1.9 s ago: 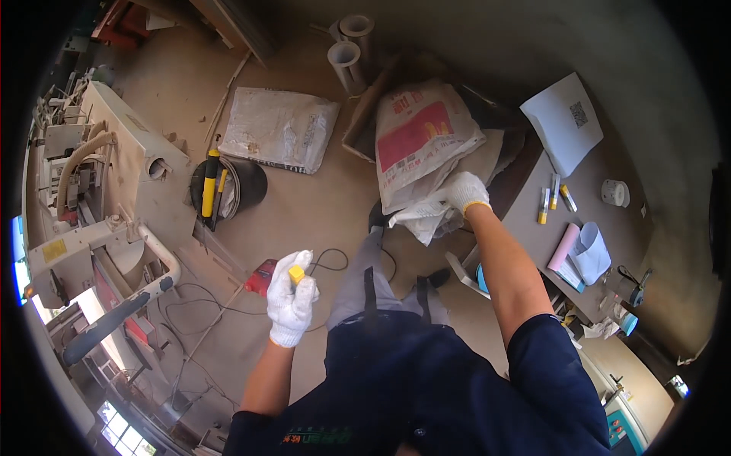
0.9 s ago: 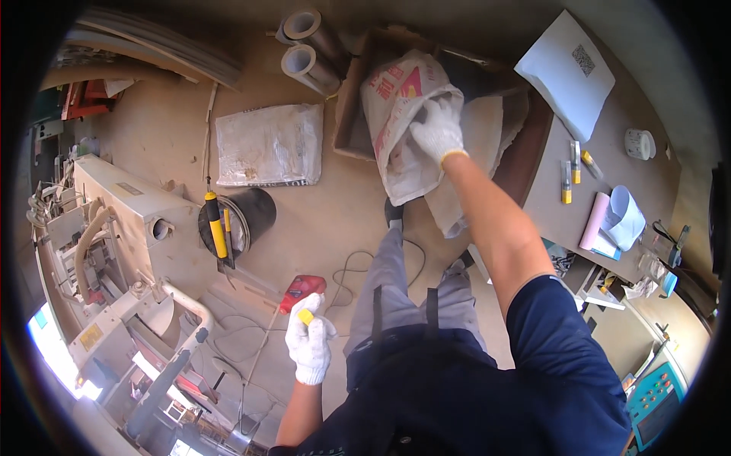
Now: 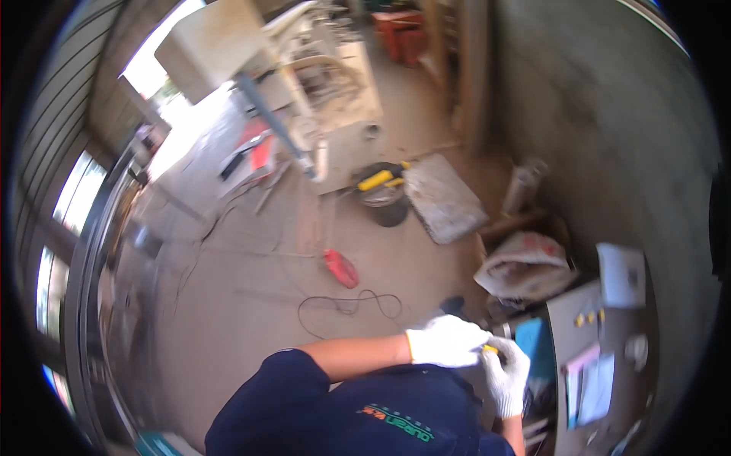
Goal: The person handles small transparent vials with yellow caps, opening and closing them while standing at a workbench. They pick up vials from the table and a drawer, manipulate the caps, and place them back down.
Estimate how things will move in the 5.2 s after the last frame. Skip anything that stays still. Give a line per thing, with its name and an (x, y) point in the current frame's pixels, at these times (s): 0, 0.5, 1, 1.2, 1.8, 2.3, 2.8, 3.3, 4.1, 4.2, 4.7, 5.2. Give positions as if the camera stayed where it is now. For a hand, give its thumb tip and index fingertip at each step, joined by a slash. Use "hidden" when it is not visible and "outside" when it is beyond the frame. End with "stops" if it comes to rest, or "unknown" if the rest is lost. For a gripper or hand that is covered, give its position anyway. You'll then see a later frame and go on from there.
clear plastic vial tube: (482, 348) (482, 440) (512, 434) (521, 416) (533, 387) (516, 428) (512, 435) (513, 439) outside outside (491, 439) (497, 441)
yellow vial cap: (490, 349) (485, 449) (514, 439) (523, 421) (533, 391) (516, 430) (513, 437) (515, 440) outside outside (493, 439) (497, 442)
left hand: (475, 359)/(476, 346) (478, 447)/(493, 439) (505, 440)/(511, 435) (518, 427)/(523, 421) (530, 398)/(535, 393) (511, 435)/(521, 429) (507, 443)/(518, 437) (508, 448)/(519, 441) outside outside (490, 450)/(490, 445) (494, 453)/(493, 448)
right hand: (484, 354)/(487, 344) (479, 447)/(489, 442) (504, 437)/(528, 432) (513, 420)/(534, 418) (506, 455)/outside outside outside outside outside outside outside outside

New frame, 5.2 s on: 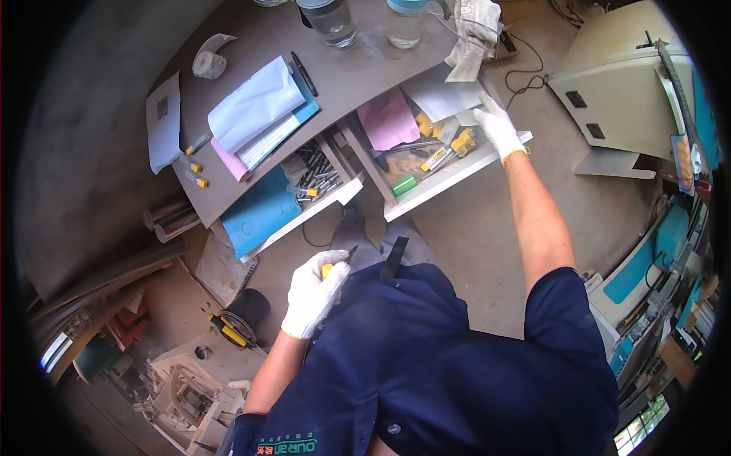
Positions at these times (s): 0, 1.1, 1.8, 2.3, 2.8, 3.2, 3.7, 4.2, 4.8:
clear plastic vial tube: (326, 272) (325, 279) (326, 279) (321, 291) (326, 279) (328, 267) (324, 263) (343, 240) hidden
yellow vial cap: (327, 270) (326, 276) (327, 277) (322, 289) (328, 277) (328, 265) (324, 260) (344, 243) hidden
white-fronted drawer with papers: (459, 174) (459, 174) (459, 174) (459, 174) (459, 174) (459, 174) (455, 170) (441, 126) (441, 126)
pink paper sheet: (388, 120) (469, 112) (435, 133) (433, 146) (446, 171) (472, 188) stops
white paper sheet: (443, 95) (445, 88) (439, 96) (456, 102) (407, 149) (396, 137) stops
left hand: (345, 265)/(346, 258) (344, 273)/(344, 263) (344, 274)/(344, 264) (339, 285)/(337, 276) (346, 273)/(346, 264) (345, 260)/(350, 254) (342, 257)/(347, 249) (359, 254)/(364, 212) (376, 328)/(397, 316)
right hand: (476, 113)/(481, 95) (504, 114)/(505, 115) (436, 141)/(443, 102) (432, 120)/(434, 118) (399, 178)/(396, 163) (433, 204)/(434, 197) (419, 188)/(421, 184) (362, 230)/(360, 207) (385, 338)/(389, 325)

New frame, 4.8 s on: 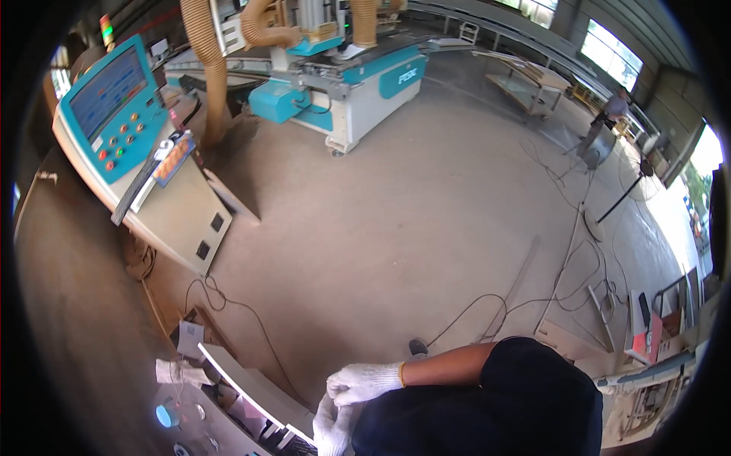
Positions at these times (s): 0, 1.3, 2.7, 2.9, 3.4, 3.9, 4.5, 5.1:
clear plastic vial tube: hidden (574, 180) hidden hidden hidden outside hidden hidden
yellow vial cap: hidden (575, 199) hidden hidden hidden hidden outside (379, 448)
metal router bit: hidden (575, 184) hidden hidden hidden outside outside (363, 449)
left hand: (345, 406)/(336, 391) (461, 317)/(452, 303) (415, 375)/(393, 363) (416, 400)/(407, 379) (420, 453)/(408, 442) outside outside (341, 447)/(337, 445)
right hand: (340, 402)/(339, 397) (584, 194)/(569, 202) (426, 365)/(433, 364) (428, 394)/(433, 389) (427, 455)/(433, 446) outside (343, 452)/outside (373, 443)/(388, 452)

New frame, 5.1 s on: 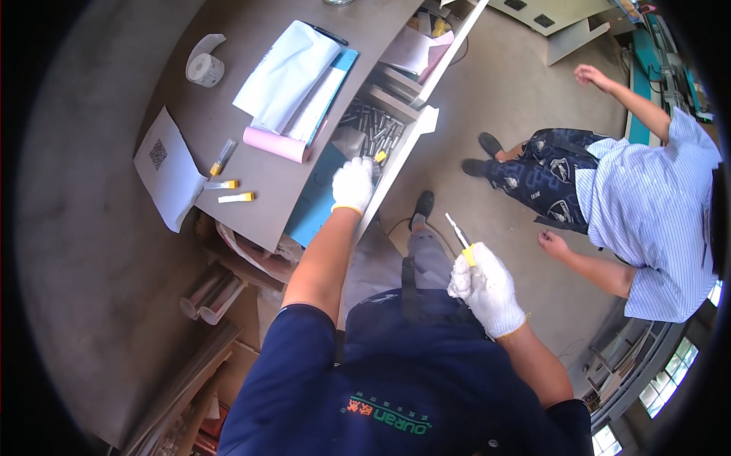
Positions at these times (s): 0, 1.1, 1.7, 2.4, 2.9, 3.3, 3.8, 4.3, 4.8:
clear plastic vial tube: hidden hidden hidden hidden hidden (316, 251) (350, 215) (327, 235) (321, 263)
yellow vial cap: (469, 255) (480, 247) (454, 242) hidden hidden (342, 238) (369, 222) hidden hidden
metal router bit: (457, 230) (463, 219) (437, 215) (375, 229) (413, 211) (384, 181) (386, 177) (387, 197) (388, 217)
clear vial with yellow cap: (376, 161) (374, 183) (363, 188) (363, 188) (363, 188) hidden hidden hidden hidden
left hand: (366, 171)/(365, 165) (355, 186)/(355, 180) (379, 228)/(382, 211) (378, 264)/(394, 245) (371, 278)/(393, 257) (352, 248)/(358, 207) (391, 234)/(356, 143) (375, 242)/(383, 216) (373, 269)/(392, 263)
right hand: (480, 247)/(464, 269) (493, 230)/(472, 263) (464, 232)/(447, 255) (394, 242)/(383, 226) (402, 229)/(373, 199) (390, 197)/(362, 162) (381, 196)/(346, 146) (381, 227)/(336, 190) (378, 246)/(341, 218)

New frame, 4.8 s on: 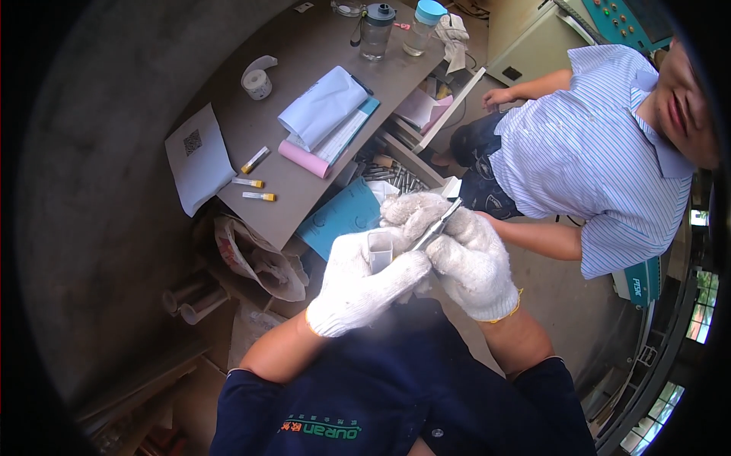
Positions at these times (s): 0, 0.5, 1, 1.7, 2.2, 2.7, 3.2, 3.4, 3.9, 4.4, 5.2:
clear plastic vial tube: (380, 252) (382, 255) (382, 260) (381, 266) (383, 255) (379, 248) (366, 243) (365, 250) (364, 247) (370, 243) (386, 251)
yellow vial cap: hidden hidden hidden hidden (402, 262) (404, 259) (409, 259) (409, 264) (412, 263) (419, 259) (466, 233)
metal router bit: (436, 226) (440, 228) (440, 233) (438, 242) (438, 238) (430, 237) (427, 232) (428, 234) (431, 232) (436, 228) (420, 238)
right hand: (426, 245)/(403, 222) (431, 248)/(406, 234) (430, 254)/(403, 219) (427, 261)/(404, 238) (434, 248)/(413, 214) (424, 253)/(408, 213) (420, 251)/(400, 208) (421, 253)/(397, 215) (424, 250)/(398, 215) (429, 246)/(403, 211) (434, 242)/(429, 226)

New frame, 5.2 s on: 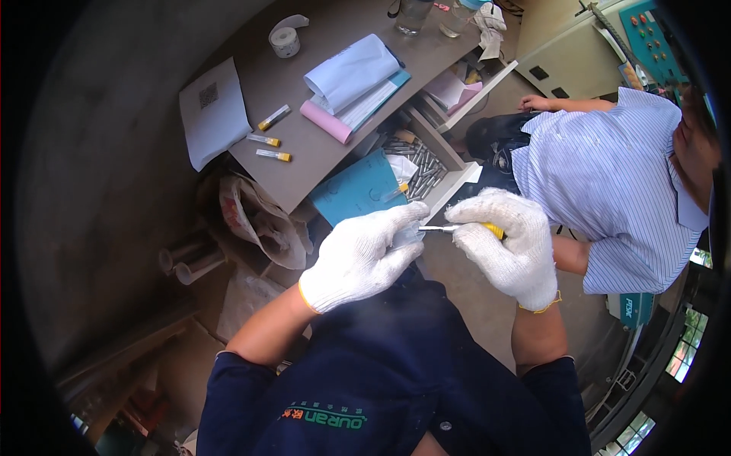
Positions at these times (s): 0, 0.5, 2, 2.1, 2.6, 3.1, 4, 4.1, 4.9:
clear plastic vial tube: (405, 234) (409, 262) hidden hidden hidden hidden hidden hidden hidden
yellow vial cap: (493, 231) (466, 255) hidden hidden hidden hidden hidden hidden hidden
metal router bit: (447, 228) (429, 260) hidden hidden hidden hidden hidden hidden hidden
white-fronted drawer with metal bits: (440, 203) (440, 203) (440, 203) (440, 203) (418, 225) (414, 220) (357, 153) (357, 153) hidden
blue plastic sheet: (358, 190) (358, 190) (358, 190) (358, 190) (358, 212) (371, 203) hidden hidden hidden
left hand: (415, 247)/(422, 206) (418, 275)/(420, 247) (346, 260)/(338, 250) (357, 258)/(351, 246) (373, 263)/(369, 238) (292, 273)/(286, 272) (315, 271)/(308, 266) (316, 255)/(303, 246) (322, 254)/(314, 226)
right hand: (460, 235)/(457, 217) (442, 254)/(445, 251) (428, 225)/(428, 213) (425, 240)/(425, 230) (413, 247)/(412, 241) (405, 238)/(401, 240) (387, 241)/(385, 240) (415, 265)/(413, 265) (454, 259)/(453, 258)

